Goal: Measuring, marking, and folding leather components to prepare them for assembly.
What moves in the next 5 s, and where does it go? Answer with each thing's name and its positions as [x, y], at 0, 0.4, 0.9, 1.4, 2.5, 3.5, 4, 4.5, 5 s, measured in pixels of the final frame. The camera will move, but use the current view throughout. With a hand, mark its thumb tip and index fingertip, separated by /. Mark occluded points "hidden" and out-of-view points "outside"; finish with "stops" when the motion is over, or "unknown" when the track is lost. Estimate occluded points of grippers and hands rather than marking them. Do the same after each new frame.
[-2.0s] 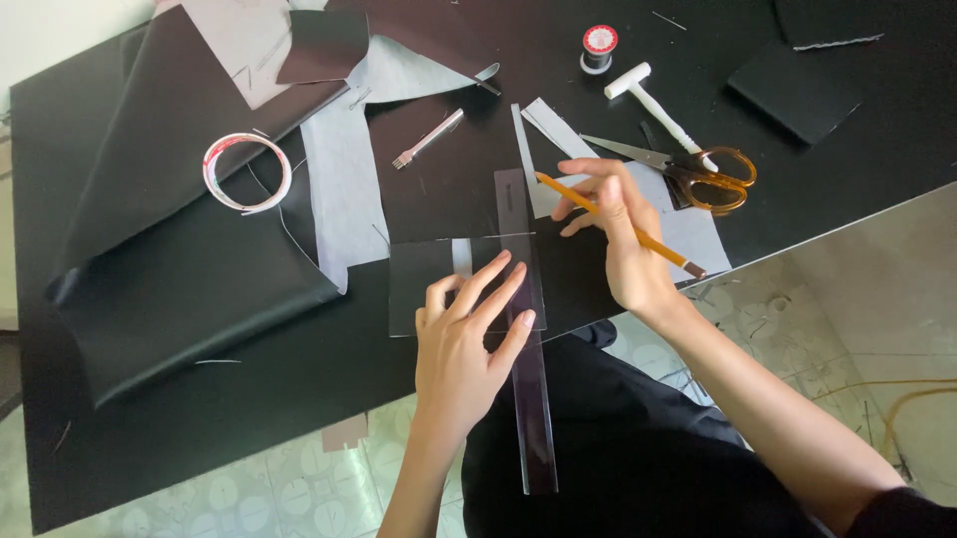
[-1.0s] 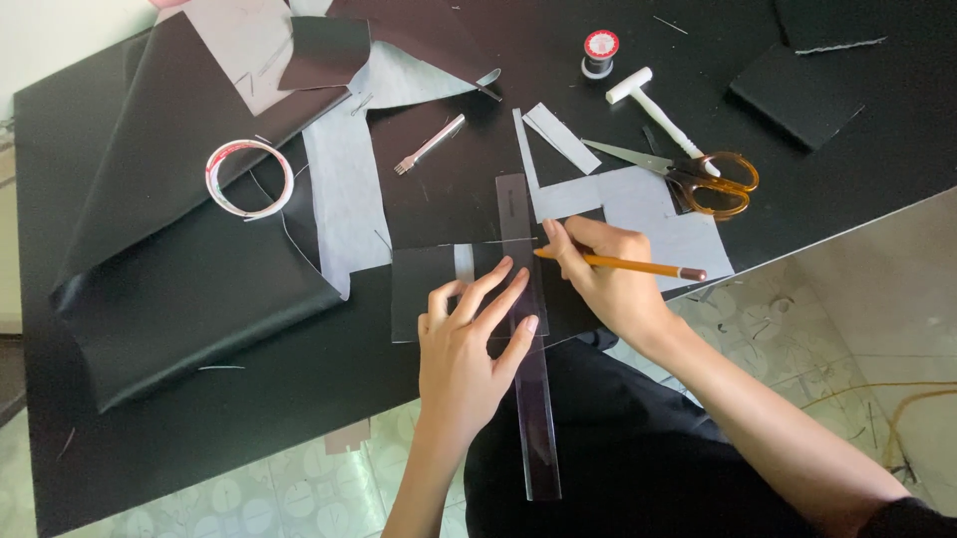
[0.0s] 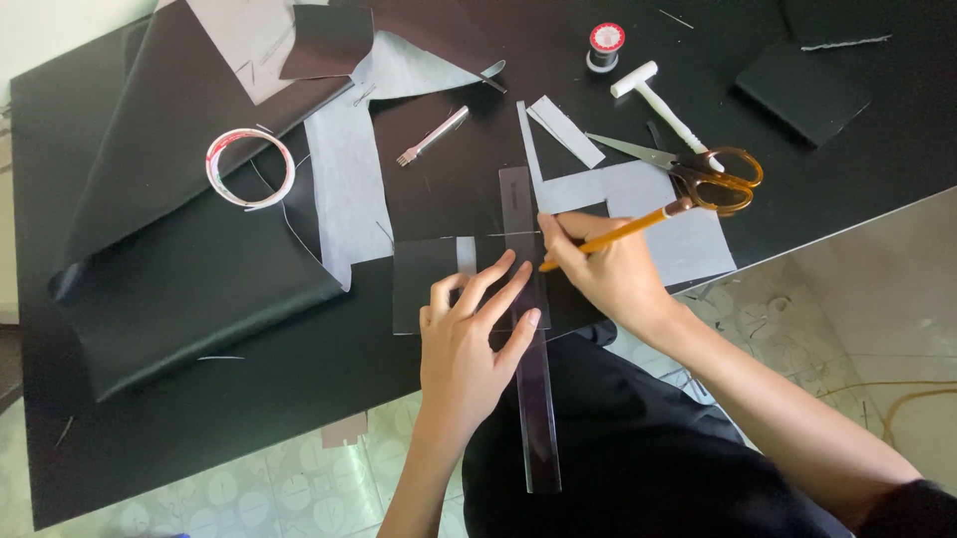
orange pencil: [616, 235] [611, 238] [580, 235] [585, 236] [585, 173] [598, 168] [588, 215] [586, 190] [589, 182]
right hand: [542, 218]/[560, 268] [542, 229]/[557, 280] [522, 243]/[544, 282] [524, 242]/[550, 286] [528, 180]/[547, 232] [533, 159]/[554, 223] [524, 223]/[548, 274] [523, 195]/[550, 249] [529, 189]/[552, 241]

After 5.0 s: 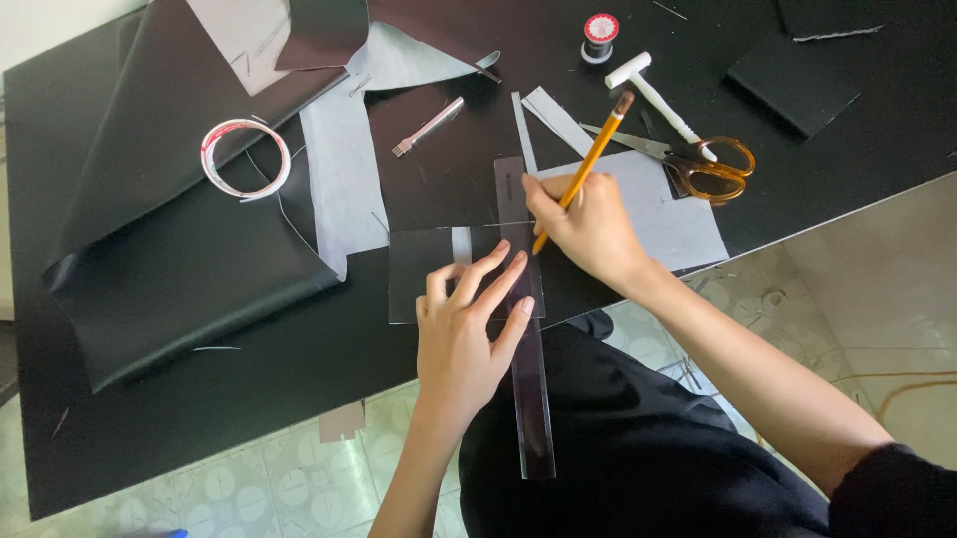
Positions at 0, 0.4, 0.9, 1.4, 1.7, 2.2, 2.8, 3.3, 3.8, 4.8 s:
orange pencil: [583, 172] [580, 226] [582, 139] [623, 217] [589, 251] [572, 254] [564, 260] [562, 259] [561, 251] [547, 237]
transparent purple ruler: [525, 317] [525, 316] [524, 317] [525, 318] [523, 319] [492, 336] [489, 338] [415, 314] [285, 290] [286, 287]
left hand: [531, 305]/[528, 259] [531, 303]/[526, 260] [530, 305]/[529, 260] [531, 303]/[527, 258] [527, 304]/[523, 260] [499, 330]/[482, 290] [520, 342]/[478, 286] [439, 344]/[432, 324] [297, 285]/[292, 260] [493, 335]/[491, 321]
right hand: [525, 178]/[546, 231] [518, 234]/[543, 286] [530, 148]/[543, 204] [573, 194]/[555, 183] [539, 272]/[545, 233] [529, 287]/[547, 247] [531, 283]/[546, 252] [531, 282]/[546, 253] [533, 283]/[538, 246] [528, 241]/[543, 237]

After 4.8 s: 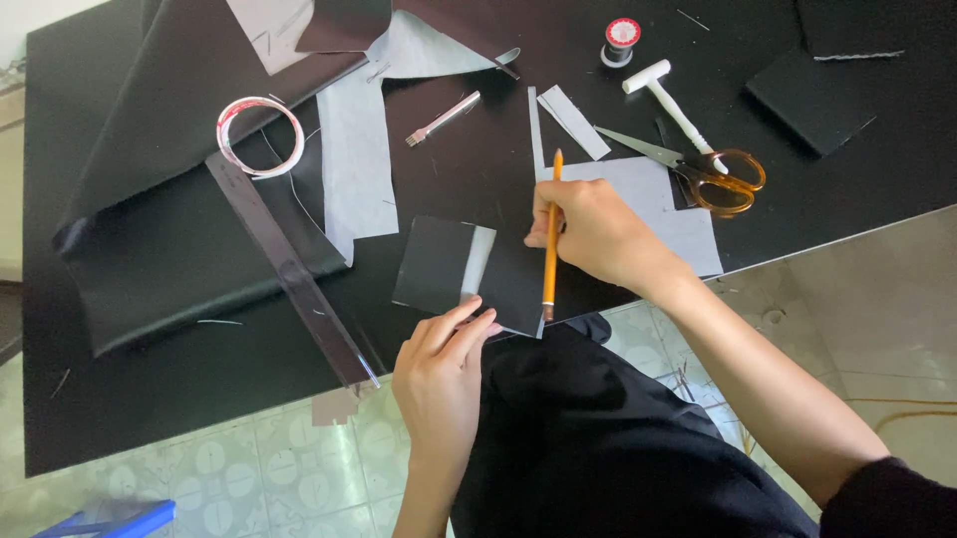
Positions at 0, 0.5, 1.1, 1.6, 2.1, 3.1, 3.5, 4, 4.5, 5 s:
orange pencil: [553, 236] [583, 240] [605, 245] [602, 245] [601, 244] [597, 243] [618, 231] [523, 259] [529, 259] [530, 263]
black leather wallet panel with gray stripe: [473, 275] [492, 219] [494, 216] [494, 214] [491, 214] stops
left hand: [493, 328]/[491, 315] [453, 262]/[460, 249] [512, 287]/[500, 248] [516, 288]/[507, 253] [472, 269]/[471, 232] [484, 296]/[479, 242] [487, 296]/[481, 241] [485, 293]/[478, 242] [395, 422]/[376, 362] [373, 388]/[384, 387]
right hand: [534, 238]/[550, 236] [553, 241]/[571, 239] [561, 240]/[589, 247] [556, 256]/[585, 247] [558, 265]/[584, 248] [564, 256]/[586, 247] [567, 237]/[598, 231] [501, 271]/[514, 263] [498, 277]/[526, 259] [501, 281]/[529, 267]

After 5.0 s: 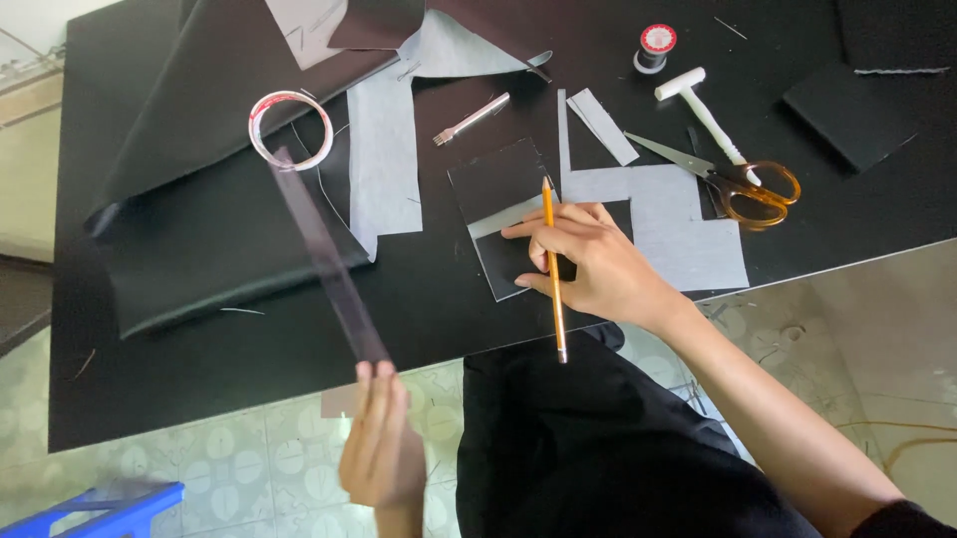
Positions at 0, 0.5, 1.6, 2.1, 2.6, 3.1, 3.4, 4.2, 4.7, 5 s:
orange pencil: [553, 269] [555, 272] [555, 272] [553, 272] [555, 272] [574, 234] [546, 194] [561, 172] stops
transparent purple ruler: [332, 273] [460, 235] [470, 237] [463, 241] [460, 240] [460, 240] [459, 239] [458, 233] stops
left hand: [390, 386]/[402, 385] [506, 363]/[538, 345] [528, 367]/[512, 316] [525, 366]/[511, 318] [527, 364]/[511, 316] [525, 363]/[511, 318] [524, 366]/[510, 317] [520, 359]/[506, 310] [515, 345]/[501, 305] [519, 349]/[505, 306]
right hand: [523, 285]/[553, 273] [524, 284]/[554, 272] [523, 284]/[553, 274] [523, 284]/[553, 274] [523, 283]/[551, 274] [533, 202]/[515, 241] [504, 174]/[472, 197] [494, 176]/[494, 227] stops

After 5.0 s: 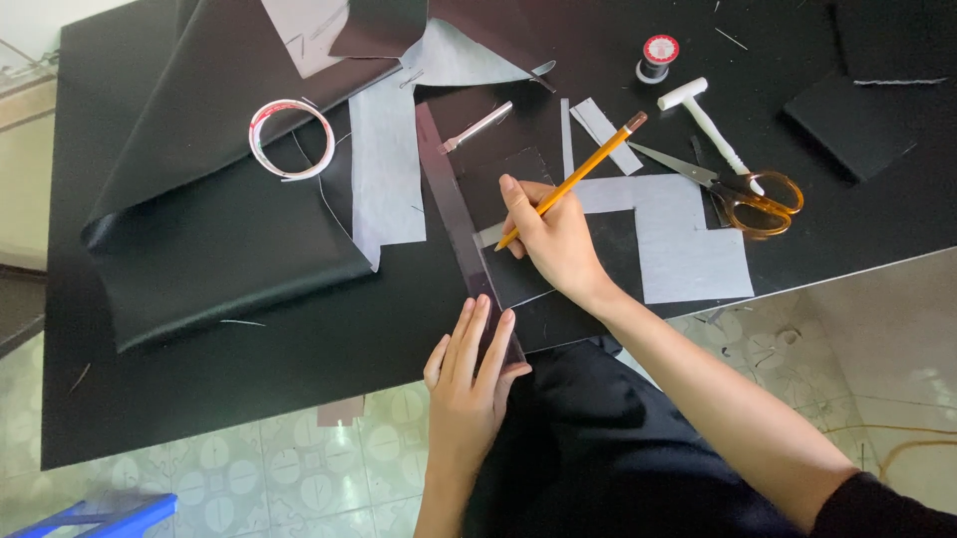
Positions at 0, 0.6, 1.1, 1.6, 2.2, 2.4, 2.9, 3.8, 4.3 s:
orange pencil: [570, 182] [554, 198] [552, 200] [552, 201] [549, 203] [544, 202] [529, 206] [547, 199] [547, 201]
right hand: [504, 184]/[501, 235] [485, 204]/[495, 244] [482, 208]/[494, 243] [483, 207]/[500, 245] [480, 212]/[499, 244] [481, 215]/[495, 249] [479, 237]/[502, 267] [479, 217]/[503, 253] [481, 212]/[502, 248]

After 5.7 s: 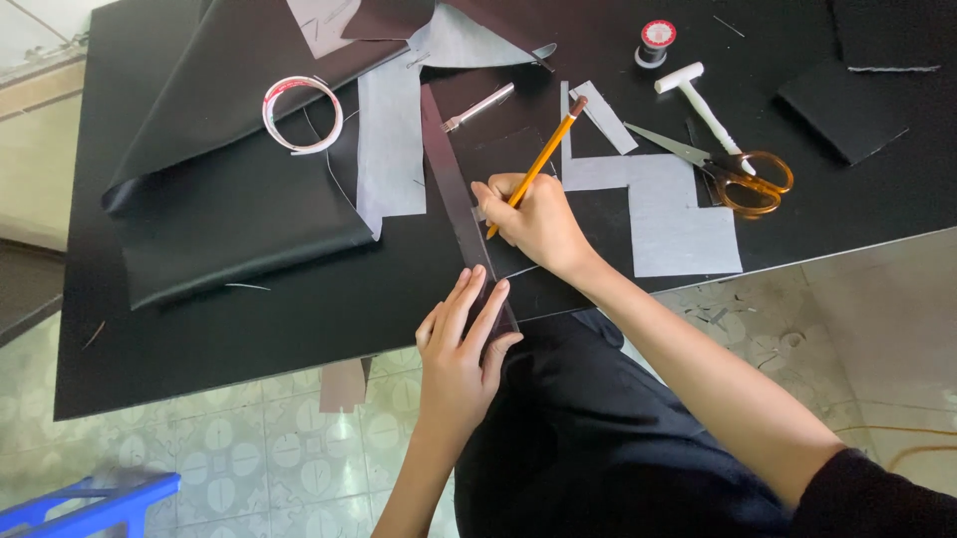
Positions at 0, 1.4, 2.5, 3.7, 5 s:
orange pencil: [537, 167] [769, 176] [650, 302] [634, 262] [652, 254]
transparent purple ruler: [467, 217] [407, 217] [538, 174] [535, 150] [534, 147]
left hand: [522, 333]/[507, 283] [395, 343]/[375, 291] [604, 291]/[574, 234] [575, 251]/[555, 200] [582, 252]/[559, 199]
right hand: [472, 187]/[501, 226] [676, 137]/[665, 140] [608, 270]/[594, 263] [585, 246]/[590, 236] [589, 234]/[598, 224]

